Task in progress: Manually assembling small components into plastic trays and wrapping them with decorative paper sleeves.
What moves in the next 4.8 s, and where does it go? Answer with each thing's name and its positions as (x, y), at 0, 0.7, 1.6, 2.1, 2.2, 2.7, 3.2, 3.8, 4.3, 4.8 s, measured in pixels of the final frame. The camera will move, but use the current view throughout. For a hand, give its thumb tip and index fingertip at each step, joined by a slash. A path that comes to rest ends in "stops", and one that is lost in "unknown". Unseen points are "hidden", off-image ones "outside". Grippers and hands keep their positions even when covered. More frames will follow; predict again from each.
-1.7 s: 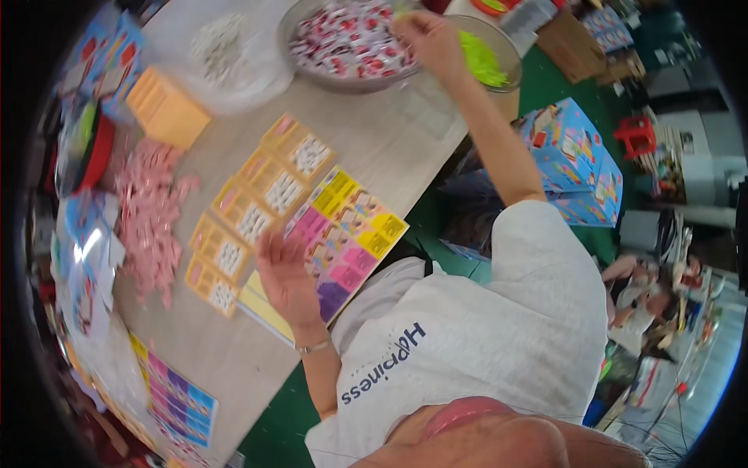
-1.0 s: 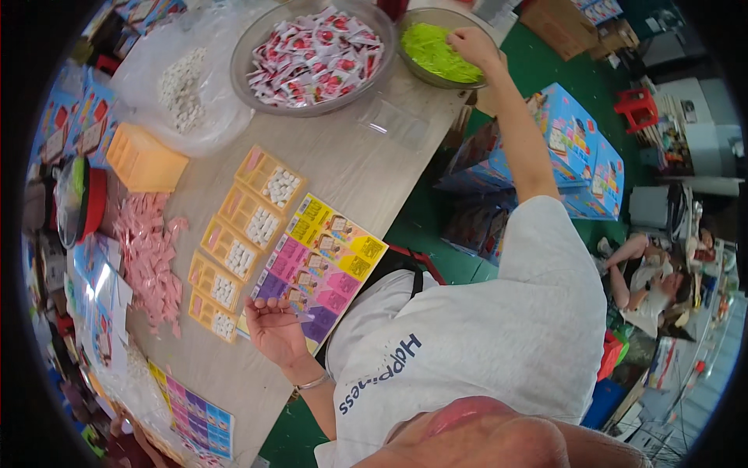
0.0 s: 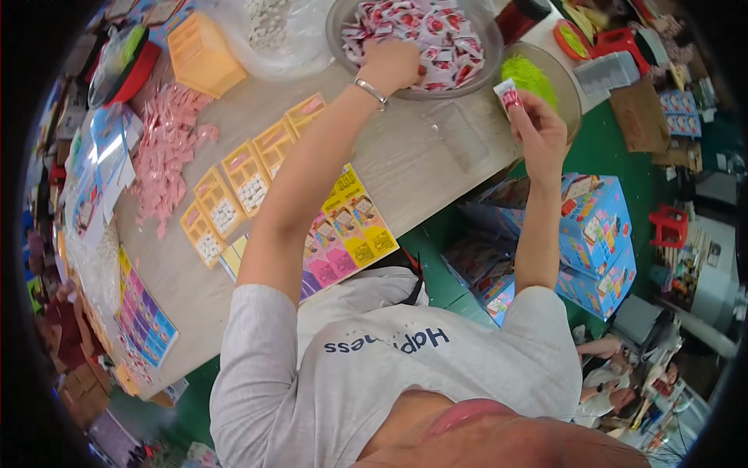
red and white strawberry sachet: (507, 96) (316, 105) (320, 106) (331, 95) (328, 90) (325, 92) (312, 107) stops
red and white strawberry sachet: hidden hidden hidden hidden hidden hidden hidden hidden (255, 121) (235, 137)
left hand: (418, 77)/(406, 66) (279, 129)/(273, 123) (299, 114)/(301, 107) (311, 110)/(316, 110) (311, 112)/(319, 109) (302, 121)/(309, 109) (237, 410)/(274, 445) (195, 443)/outside (180, 445)/outside (179, 454)/outside
right hand: (505, 103)/(502, 95) (324, 91)/(325, 85) (326, 100)/(327, 94) (340, 93)/(342, 89) (339, 89)/(340, 85) (333, 87)/(335, 83) (336, 84)/(332, 65) (409, 47)/(414, 38) (274, 109)/(273, 105) (250, 133)/(249, 126)

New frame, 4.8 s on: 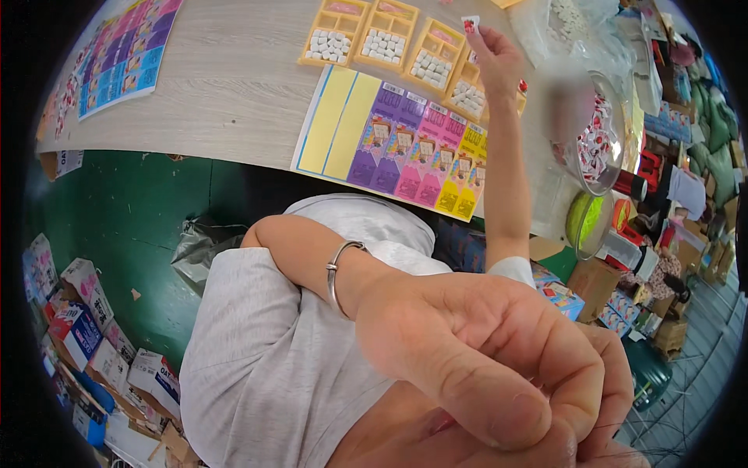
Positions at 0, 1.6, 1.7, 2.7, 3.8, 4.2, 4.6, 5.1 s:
red and white strawberry sachet: (471, 26) (444, 36) stops
red and white strawberry sachet: hidden (593, 92) (590, 87) (391, 8) stops
left hand: outside (406, 92)/(401, 117) (387, 93)/(377, 114) (267, 44)/(265, 46) (262, 59)/(256, 71) (294, 33)/(285, 31) (347, 46)/(346, 11) (370, 130)/(371, 85)
right hand: (472, 35)/(473, 30) (600, 102)/(597, 100) (597, 99)/(593, 96) (597, 97)/(606, 91) (622, 123)/(625, 118) (362, 15)/(357, 7) (394, 37)/(390, 19) (398, 127)/(402, 105)

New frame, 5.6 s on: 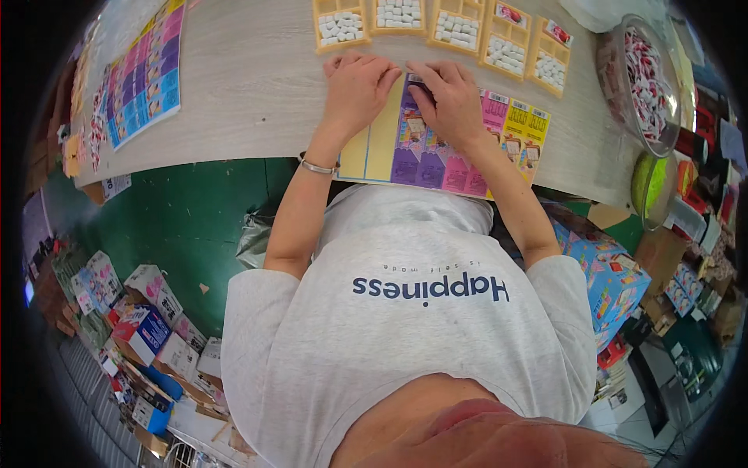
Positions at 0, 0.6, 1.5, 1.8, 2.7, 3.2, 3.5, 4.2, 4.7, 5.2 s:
clear plastic lid: hidden hidden (594, 179) (591, 152) (624, 129) (581, 86) (538, 59) (543, 51) (554, 61) (554, 61)
left hand: (397, 74)/(390, 73) (397, 67)/(389, 70) (410, 2)/outside outside (572, 95)/(570, 63) (549, 60)/(552, 30) (546, 28)/(538, 1) (553, 89)/(565, 55) (568, 122)/(574, 90) (597, 120)/(593, 124)
right hand: (416, 86)/(414, 66) (416, 84)/(413, 68) (591, 147)/(593, 150) (587, 136)/(582, 136) (628, 150)/(623, 152) (596, 100)/(583, 96) (566, 52)/(560, 54) (576, 135)/(578, 136) (588, 138)/(590, 137) (594, 141)/(587, 138)

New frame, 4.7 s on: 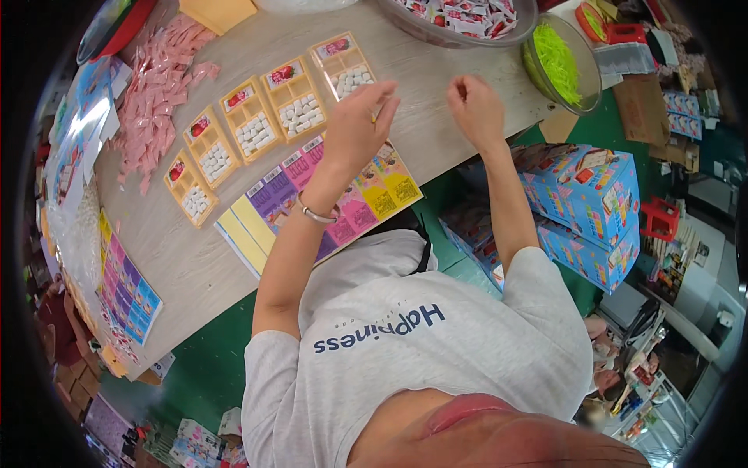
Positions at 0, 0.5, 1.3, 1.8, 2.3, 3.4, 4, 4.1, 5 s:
yellow plastic candy tray: (294, 98) (294, 98) (294, 98) (294, 98) (294, 98) (294, 98) (277, 83) (274, 80) (285, 99)
clear plastic lid: (446, 88) (433, 98) (410, 123) (338, 182) (332, 189) (293, 103) (277, 83) (274, 80) (285, 99)
left hand: (399, 107)/(383, 71) (417, 79)/(438, 75) (395, 97)/(417, 81) (301, 153)/(335, 110) (293, 162)/(329, 119) (288, 120)/(284, 121) (324, 104)/(300, 71) (323, 103)/(299, 70) (454, 183)/(442, 129)
right hand: (447, 90)/(451, 85) (437, 98)/(430, 101) (413, 112)/(405, 113) (334, 171)/(332, 173) (327, 178)/(323, 181) (322, 102)/(326, 105) (437, 25)/(448, 12) (573, 16)/(590, 14) (628, 34)/(659, 71)

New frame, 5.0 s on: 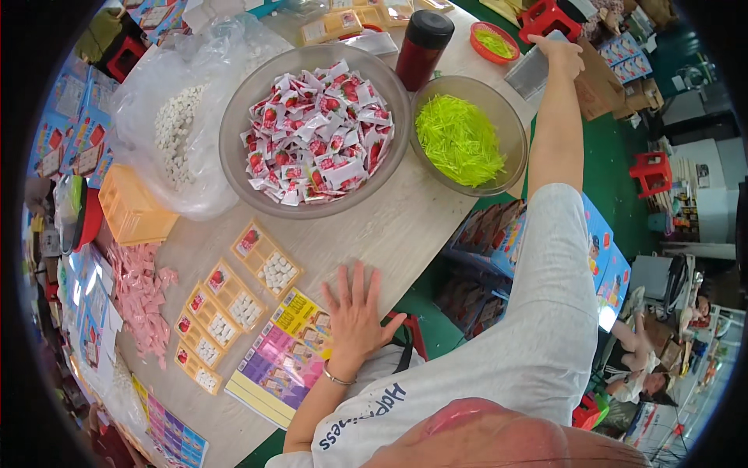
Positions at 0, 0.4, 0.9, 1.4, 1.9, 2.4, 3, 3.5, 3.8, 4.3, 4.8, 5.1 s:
stack of clear plastic lids: (539, 63) (545, 62) (557, 66) (565, 38) (400, 238) (396, 250) (385, 233) (396, 246) stops
clear plastic lid: hidden hidden hidden hidden hidden hidden (392, 213) (416, 200) (395, 201) (245, 351) (213, 309) (211, 310)
right hand: (533, 31)/(582, 50) (541, 47)/(571, 58) (566, 53)/(564, 60) (589, 66)/(575, 45) (439, 231)/(389, 209) (419, 270)/(413, 224) (390, 242)/(397, 233) (415, 220)/(414, 213) (416, 213)/(420, 203) (244, 339)/(247, 340) (219, 301)/(231, 298) (219, 311)/(230, 307)

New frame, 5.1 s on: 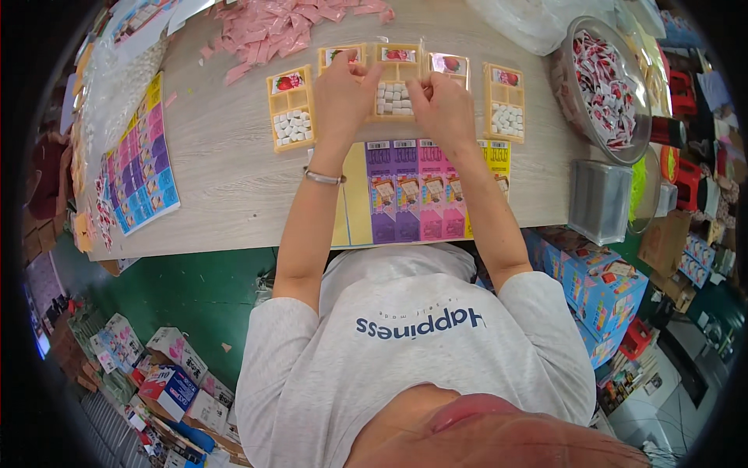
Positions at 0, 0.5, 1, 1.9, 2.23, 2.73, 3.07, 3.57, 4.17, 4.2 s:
yellow plastic candy tray: (397, 81) (397, 81) (397, 81) (405, 81) (415, 76) (411, 67) (409, 61) (397, 72) stops
clear plastic lid: (397, 75) (340, 159) (347, 152) (404, 81) (415, 76) (412, 67) (410, 61) (397, 72) stops
clear plastic lid: hidden hidden hidden hidden hidden hidden (613, 192) (608, 193) (578, 137) (553, 123)
left hand: (375, 68)/(356, 55) (308, 141)/(317, 164) (332, 148)/(335, 156) (381, 59)/(367, 37) (394, 65)/(394, 45) (436, 83)/(420, 39) (424, 90)/(408, 40) (457, 93)/(421, 50) (438, 77)/(417, 45) (437, 79)/(420, 45)
right hand: (413, 84)/(419, 92) (379, 175)/(378, 186) (402, 150)/(400, 151) (413, 94)/(435, 68) (424, 83)/(443, 68) (567, 158)/(578, 141) (602, 206)/(600, 207) (611, 204)/(611, 205) (607, 196)/(590, 182) (592, 182)/(572, 167)

